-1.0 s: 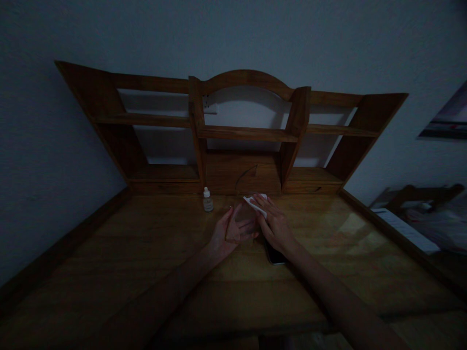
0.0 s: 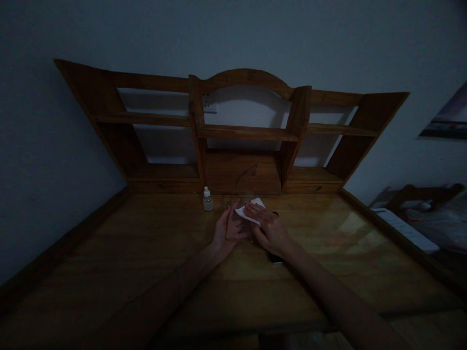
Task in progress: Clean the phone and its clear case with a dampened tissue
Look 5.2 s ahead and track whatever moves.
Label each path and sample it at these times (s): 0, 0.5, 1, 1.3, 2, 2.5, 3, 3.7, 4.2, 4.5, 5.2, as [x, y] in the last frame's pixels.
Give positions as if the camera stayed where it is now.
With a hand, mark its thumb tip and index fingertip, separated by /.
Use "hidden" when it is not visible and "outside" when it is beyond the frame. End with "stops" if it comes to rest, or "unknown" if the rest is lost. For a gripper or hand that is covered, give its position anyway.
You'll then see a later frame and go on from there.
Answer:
white tissue: [250, 210] [258, 200] [257, 201] [251, 206] [258, 200] [258, 200] [252, 205] [254, 203] [257, 202] [257, 202] [254, 204]
right hand: [255, 226]/[242, 210] [261, 215]/[253, 197] [261, 216]/[251, 197] [256, 221]/[246, 204] [261, 212]/[253, 197] [262, 213]/[254, 197] [257, 217]/[247, 202] [259, 217]/[249, 201] [262, 213]/[252, 198] [263, 212]/[254, 198] [260, 217]/[250, 203]

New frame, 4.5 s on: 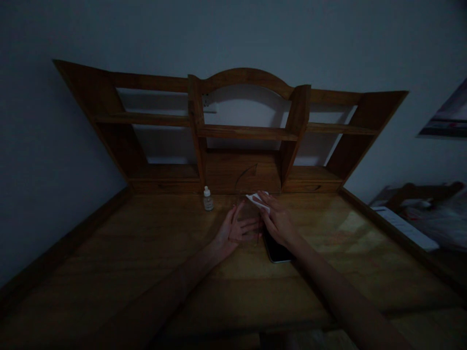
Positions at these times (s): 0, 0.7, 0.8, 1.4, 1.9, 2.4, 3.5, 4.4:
white tissue: [258, 201] [255, 204] [252, 206] [239, 217] [241, 212] [238, 222] [259, 212] [254, 209]
left hand: [237, 207]/[245, 203] [237, 208]/[246, 205] [236, 208]/[247, 205] [233, 207]/[246, 204] [231, 207]/[251, 205] [228, 206]/[242, 202] [234, 205]/[245, 198] [232, 204]/[236, 199]
right hand: [263, 211]/[254, 197] [260, 216]/[250, 203] [258, 220]/[247, 207] [246, 230]/[234, 216] [246, 227]/[236, 209] [245, 237]/[230, 227] [265, 222]/[250, 216] [259, 218]/[248, 204]

